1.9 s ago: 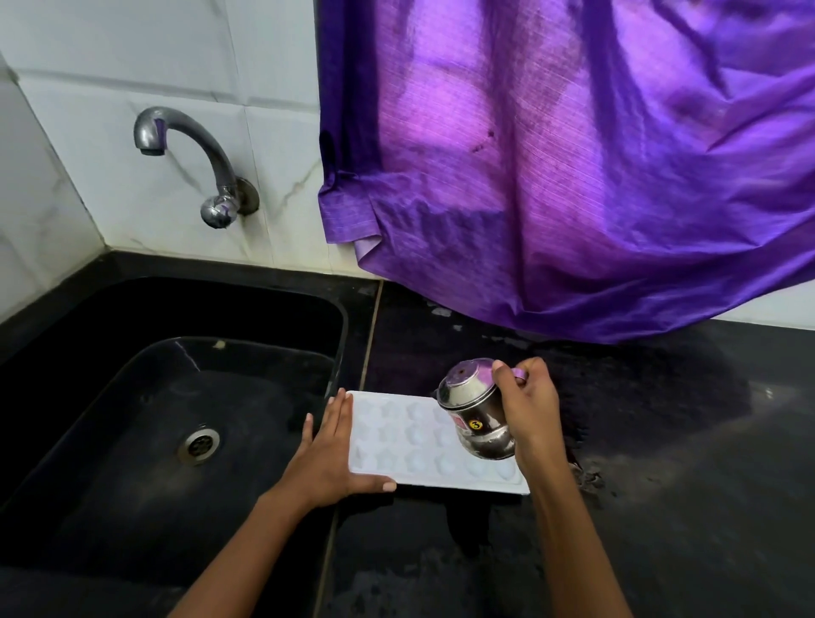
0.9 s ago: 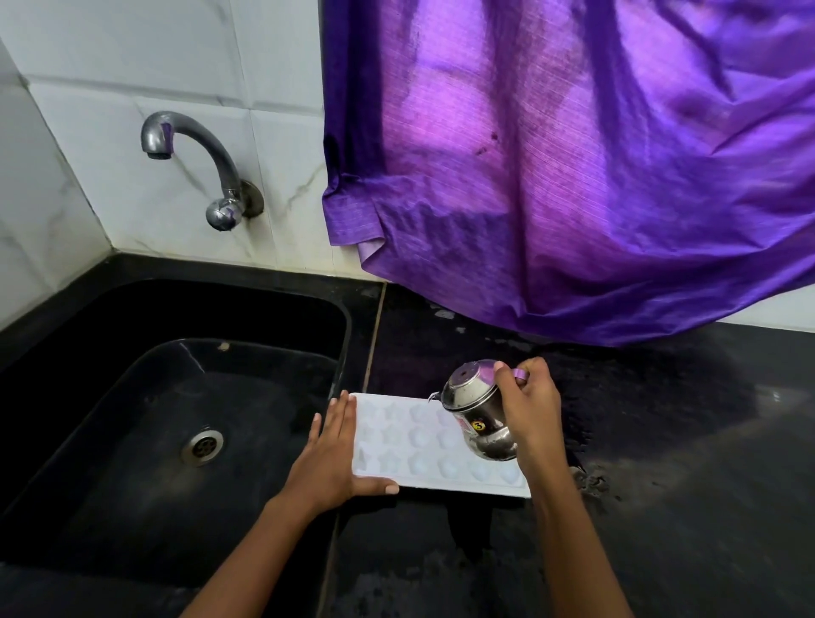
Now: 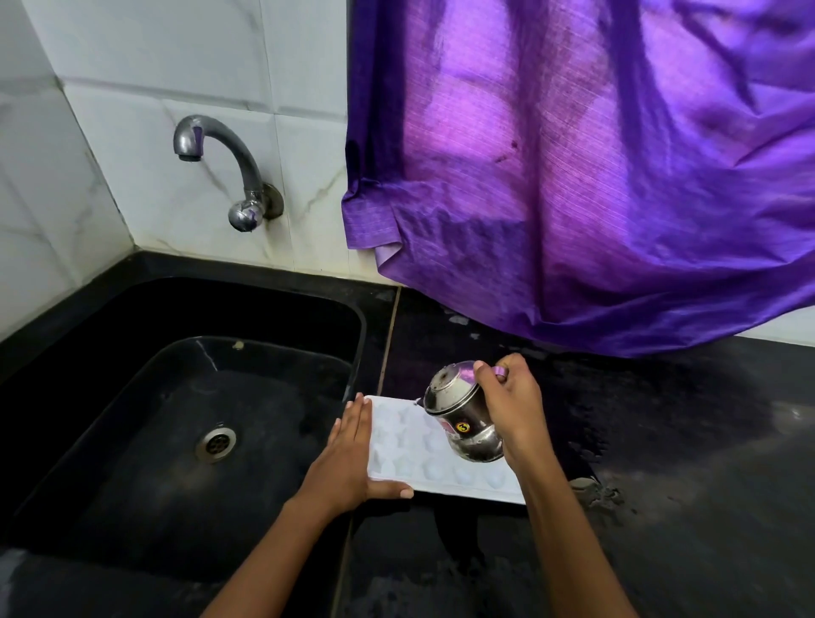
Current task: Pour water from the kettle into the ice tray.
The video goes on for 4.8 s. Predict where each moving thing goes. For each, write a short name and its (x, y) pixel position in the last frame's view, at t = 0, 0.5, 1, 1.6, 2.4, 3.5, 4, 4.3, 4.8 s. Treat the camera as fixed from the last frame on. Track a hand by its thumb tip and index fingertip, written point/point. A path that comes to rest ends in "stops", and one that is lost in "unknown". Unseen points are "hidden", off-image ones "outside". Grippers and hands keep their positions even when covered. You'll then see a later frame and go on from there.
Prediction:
small steel kettle: (465, 412) (467, 408) (465, 409) (438, 406) (441, 405) (573, 455) (581, 465) stops
right hand: (477, 359)/(494, 378) (478, 356)/(492, 373) (481, 359)/(495, 376) (447, 354)/(464, 370) (454, 353)/(470, 368) (599, 404)/(614, 427) (604, 411)/(620, 435) (603, 411)/(618, 435) (611, 416)/(624, 438)

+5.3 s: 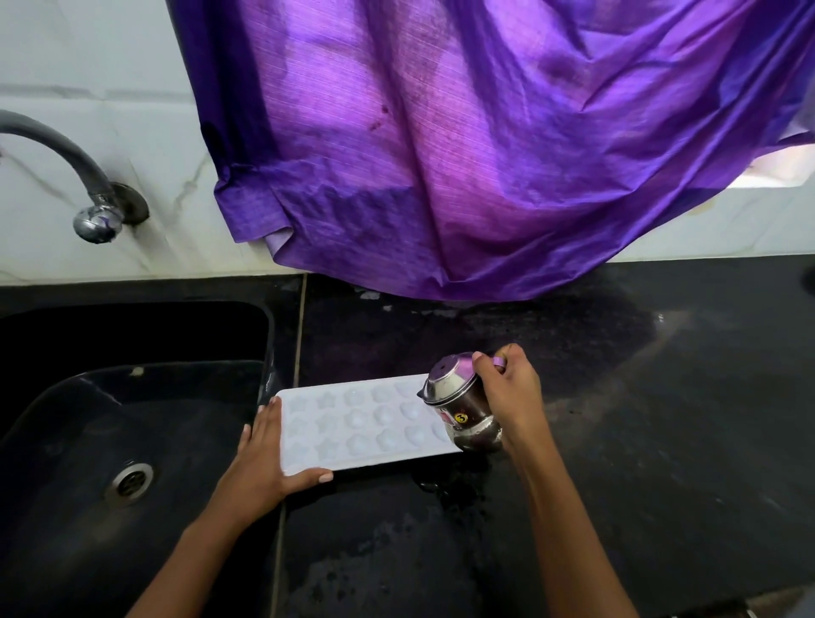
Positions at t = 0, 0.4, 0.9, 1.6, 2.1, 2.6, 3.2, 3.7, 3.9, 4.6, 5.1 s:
small steel kettle: (463, 403) (465, 402) (464, 400) (447, 401) (439, 403) (439, 399) (434, 401) (414, 402) (412, 402) (412, 396) (400, 401)
right hand: (476, 351)/(492, 369) (475, 349)/(490, 366) (474, 348)/(489, 367) (459, 349)/(478, 364) (443, 349)/(461, 365) (443, 344)/(461, 360) (442, 347)/(462, 360) (418, 348)/(438, 360) (412, 349)/(431, 362) (410, 340)/(429, 353) (404, 345)/(424, 358)

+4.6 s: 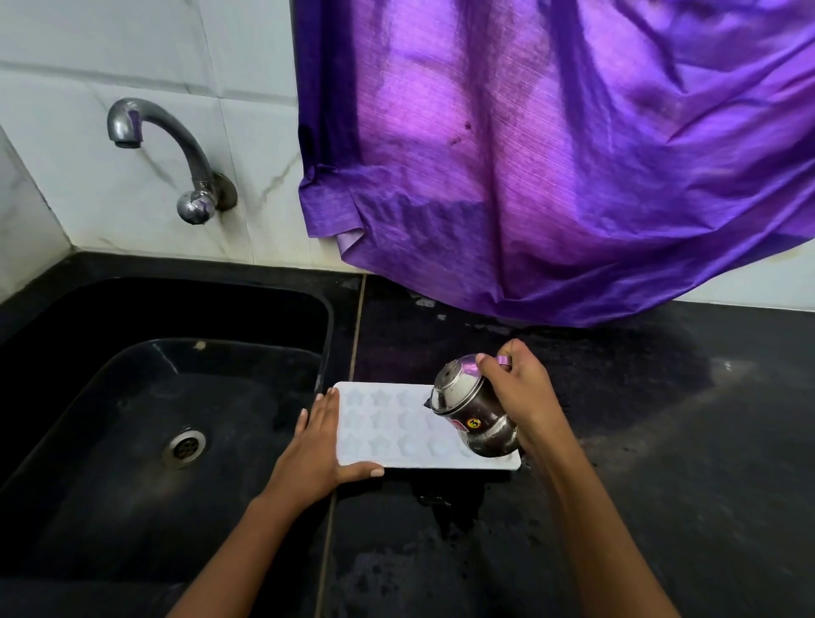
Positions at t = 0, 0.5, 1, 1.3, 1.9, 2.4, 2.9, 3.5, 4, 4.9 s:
small steel kettle: (474, 406) (461, 409) (440, 409) (438, 405) (433, 404) (410, 404) (406, 396) (420, 408) (487, 431) (557, 450)
right hand: (477, 352)/(497, 367) (470, 356)/(491, 371) (441, 355)/(461, 369) (438, 350)/(458, 364) (440, 353)/(461, 365) (410, 351)/(431, 363) (404, 343)/(425, 354) (428, 354)/(449, 368) (501, 379)/(525, 396) (569, 396)/(591, 416)

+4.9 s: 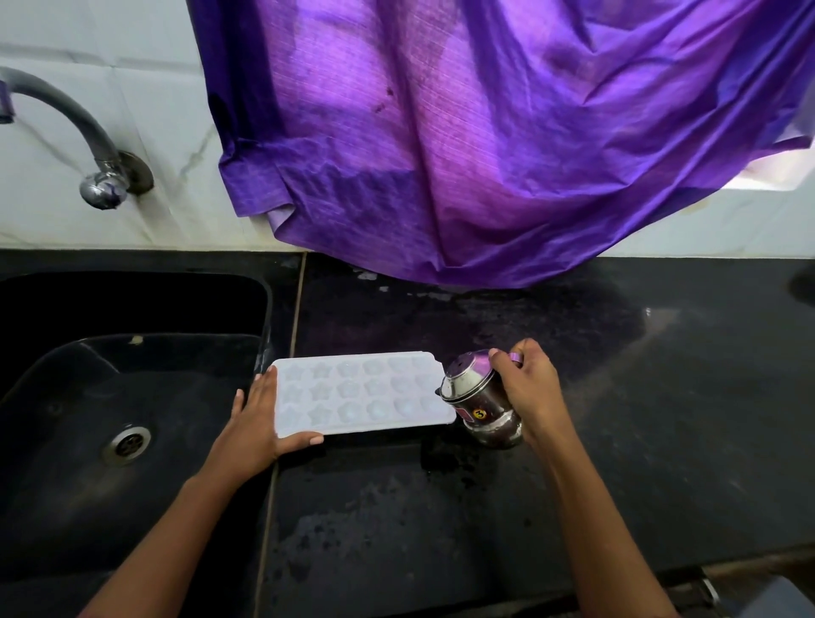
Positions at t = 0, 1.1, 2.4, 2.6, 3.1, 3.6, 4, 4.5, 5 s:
small steel kettle: (481, 399) (488, 403) (460, 391) (460, 392) (450, 392) (438, 389) (436, 388) (436, 388) (414, 391)
right hand: (491, 348)/(508, 364) (496, 352)/(516, 367) (465, 337)/(484, 352) (465, 339)/(483, 354) (458, 340)/(480, 353) (438, 337)/(458, 350) (435, 335)/(456, 348) (438, 336)/(456, 347) (418, 338)/(437, 348)

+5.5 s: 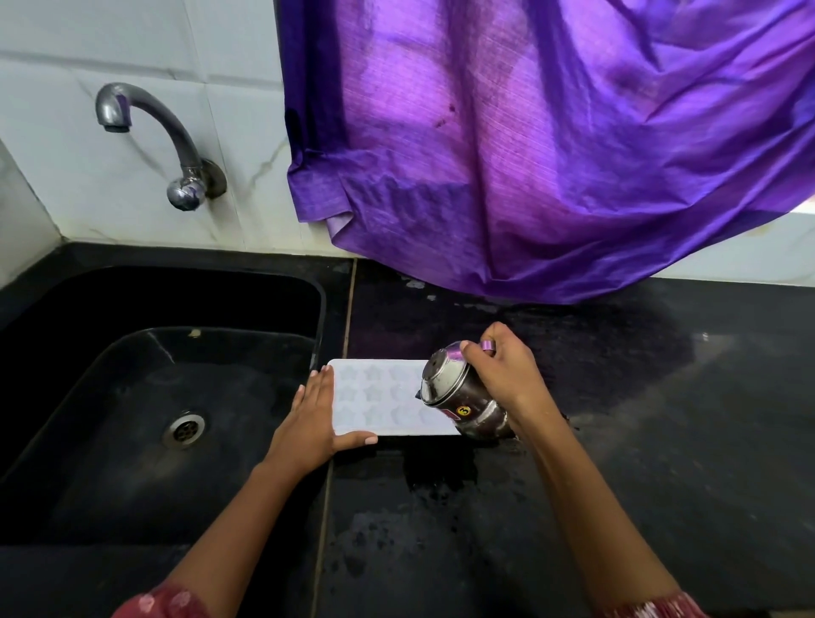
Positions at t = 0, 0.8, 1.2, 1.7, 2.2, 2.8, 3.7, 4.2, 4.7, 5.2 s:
small steel kettle: (462, 392) (462, 392) (444, 391) (435, 388) (434, 384) (419, 388) (399, 383) (403, 386) (405, 351) (413, 304)
left hand: (379, 431)/(329, 358) (379, 433)/(329, 358) (379, 433)/(327, 358) (379, 431)/(327, 358) (378, 431)/(327, 358) (378, 432)/(327, 359) (379, 432)/(327, 360) (378, 431)/(325, 360) (404, 359)/(390, 322) (412, 312)/(397, 283)
right hand: (463, 340)/(483, 351) (464, 340)/(484, 350) (445, 340)/(467, 349) (428, 336)/(451, 345) (426, 332)/(449, 342) (418, 338)/(440, 345) (389, 331)/(408, 340) (408, 337)/(430, 346) (434, 318)/(455, 330) (442, 285)/(434, 285)

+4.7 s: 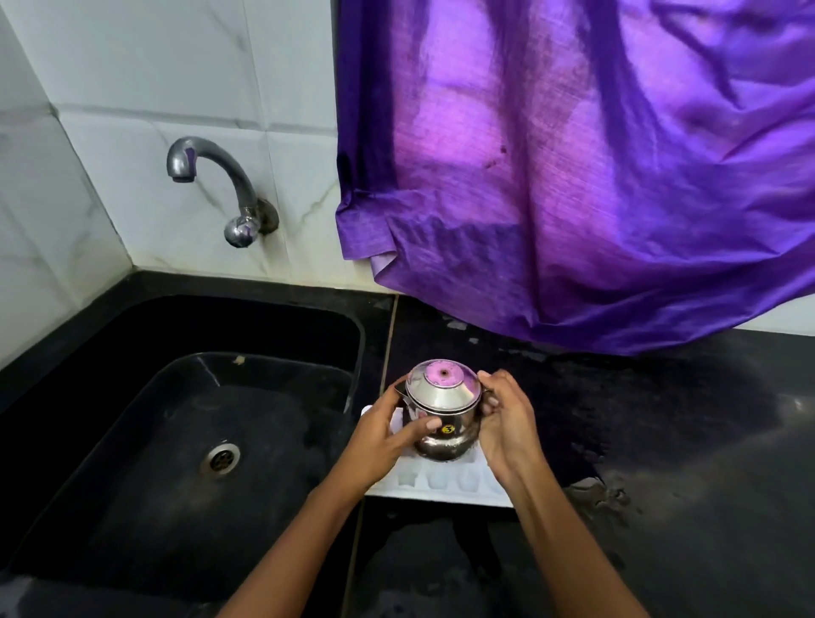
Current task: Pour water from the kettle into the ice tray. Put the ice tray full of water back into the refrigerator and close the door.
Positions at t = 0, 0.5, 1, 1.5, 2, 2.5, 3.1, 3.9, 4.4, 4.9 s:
small steel kettle: (443, 408) (454, 352) (445, 352) stops
white ice tray: (442, 460) (442, 460) (442, 460) (442, 460) (442, 460) (442, 460) (451, 455) (402, 512) outside outside
left hand: (442, 421)/(429, 376) (453, 363)/(438, 330) (443, 362)/(425, 334) (447, 360)/(404, 326) (438, 450)/(384, 378) (436, 508)/(361, 414) (422, 494)/(359, 414) (372, 570)/(283, 478) outside outside
right hand: (477, 374)/(500, 391) (486, 335)/(478, 334) (475, 343)/(468, 336) (477, 343)/(486, 324) (475, 426)/(503, 385) (468, 520)/(520, 423) (470, 504)/(521, 422) (435, 572)/(476, 450) outside/(401, 569) outside

